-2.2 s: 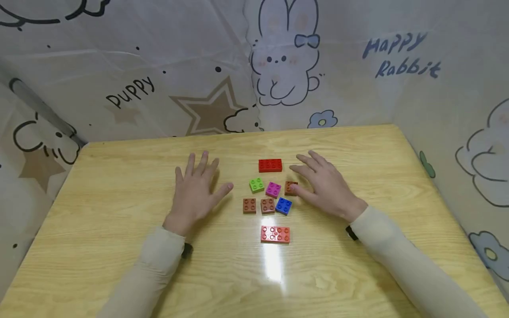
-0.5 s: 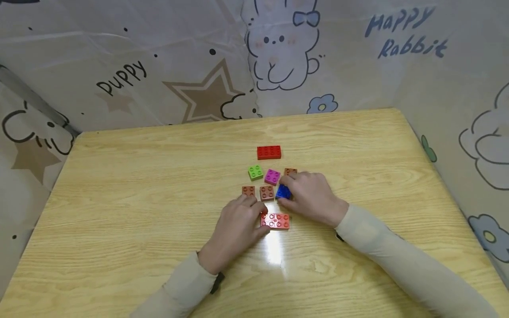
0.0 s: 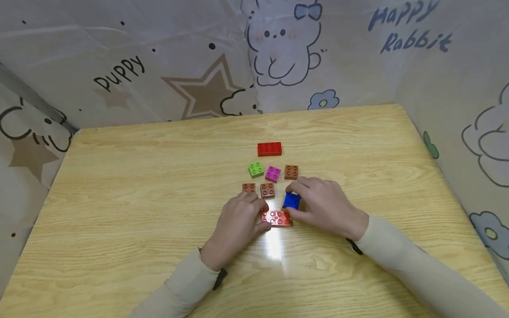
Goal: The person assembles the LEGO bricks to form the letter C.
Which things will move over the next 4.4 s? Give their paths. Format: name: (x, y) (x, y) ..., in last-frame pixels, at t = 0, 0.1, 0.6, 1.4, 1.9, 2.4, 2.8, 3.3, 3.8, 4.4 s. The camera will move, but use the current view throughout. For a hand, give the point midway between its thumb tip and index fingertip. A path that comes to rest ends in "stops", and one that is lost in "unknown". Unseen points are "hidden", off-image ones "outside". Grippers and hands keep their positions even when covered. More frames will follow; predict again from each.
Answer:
blue square brick: (292, 201) (292, 204) (291, 217) stops
left hand: (268, 217) (268, 217) (269, 217) (270, 218) (270, 218) (268, 218) (264, 205) (253, 191) (253, 190) (253, 195)
right hand: (286, 199) (286, 204) (285, 216) (285, 218) stops

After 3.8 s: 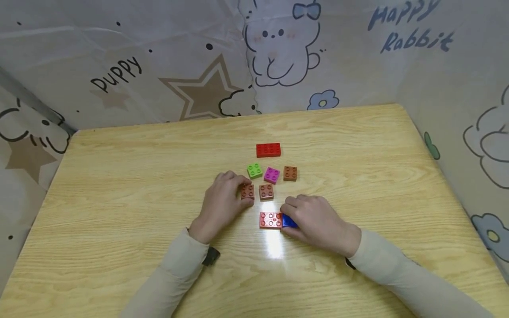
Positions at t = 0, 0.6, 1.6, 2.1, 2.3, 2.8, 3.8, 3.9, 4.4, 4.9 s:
brown square brick: (247, 192) (246, 195) (257, 214) (261, 216) stops
left hand: (252, 192) (251, 197) (262, 215) (266, 218) stops

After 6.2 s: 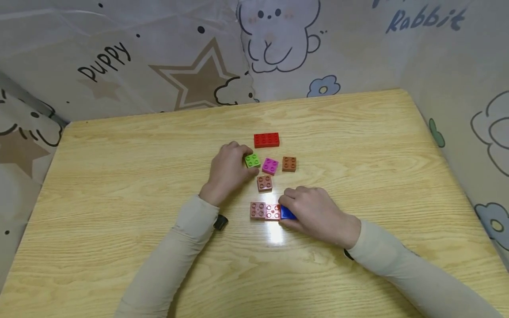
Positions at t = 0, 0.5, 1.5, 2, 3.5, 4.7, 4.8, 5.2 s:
lime green square brick: (252, 161) (248, 165) (253, 198) (255, 205) stops
left hand: (254, 163) (252, 168) (257, 200) (258, 207) (261, 214) (263, 189) (262, 185) (264, 183)

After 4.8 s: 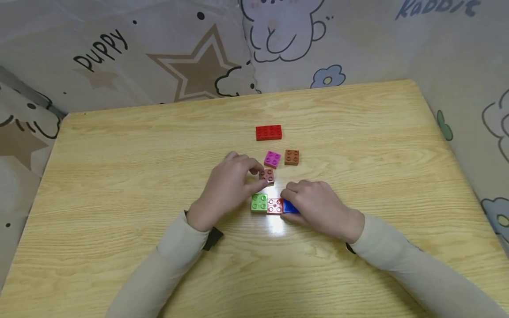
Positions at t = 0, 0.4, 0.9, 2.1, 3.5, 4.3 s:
brown square brick: (266, 177) (267, 177) (266, 176) (258, 176) (259, 199) (259, 201)
left hand: (264, 178) (266, 176) (265, 179) (259, 178) (259, 200) (260, 201)

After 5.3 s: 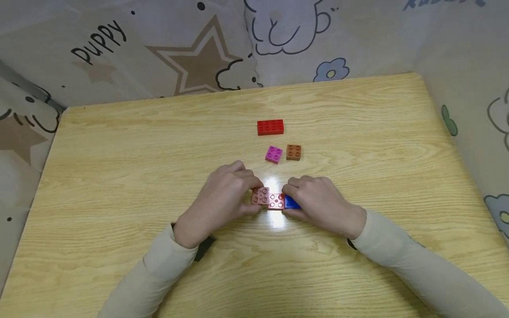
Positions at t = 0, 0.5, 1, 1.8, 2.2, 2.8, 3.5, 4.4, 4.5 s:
magenta square brick: (274, 155) (274, 155) (274, 155) (274, 155) (274, 155) (275, 154) (268, 153) (261, 166) (260, 168)
left hand: (262, 197) (261, 198) (264, 196) (267, 161) (271, 156) (272, 154) (268, 155) (260, 168) (258, 170)

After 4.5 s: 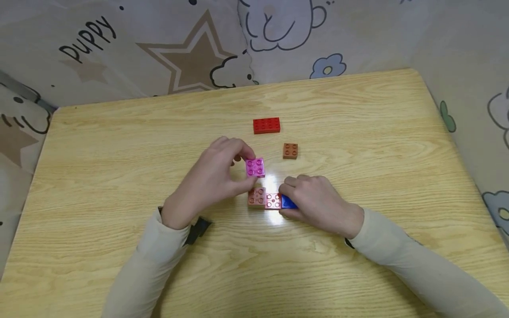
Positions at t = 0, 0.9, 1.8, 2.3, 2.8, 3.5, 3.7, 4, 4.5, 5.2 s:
magenta square brick: (255, 168) (256, 190) stops
left hand: (254, 170) (255, 192) (257, 199) stops
right hand: (282, 204) (282, 204) (282, 204) (282, 203) (282, 204) (268, 126) (264, 125) (264, 127) (265, 126) (272, 129)

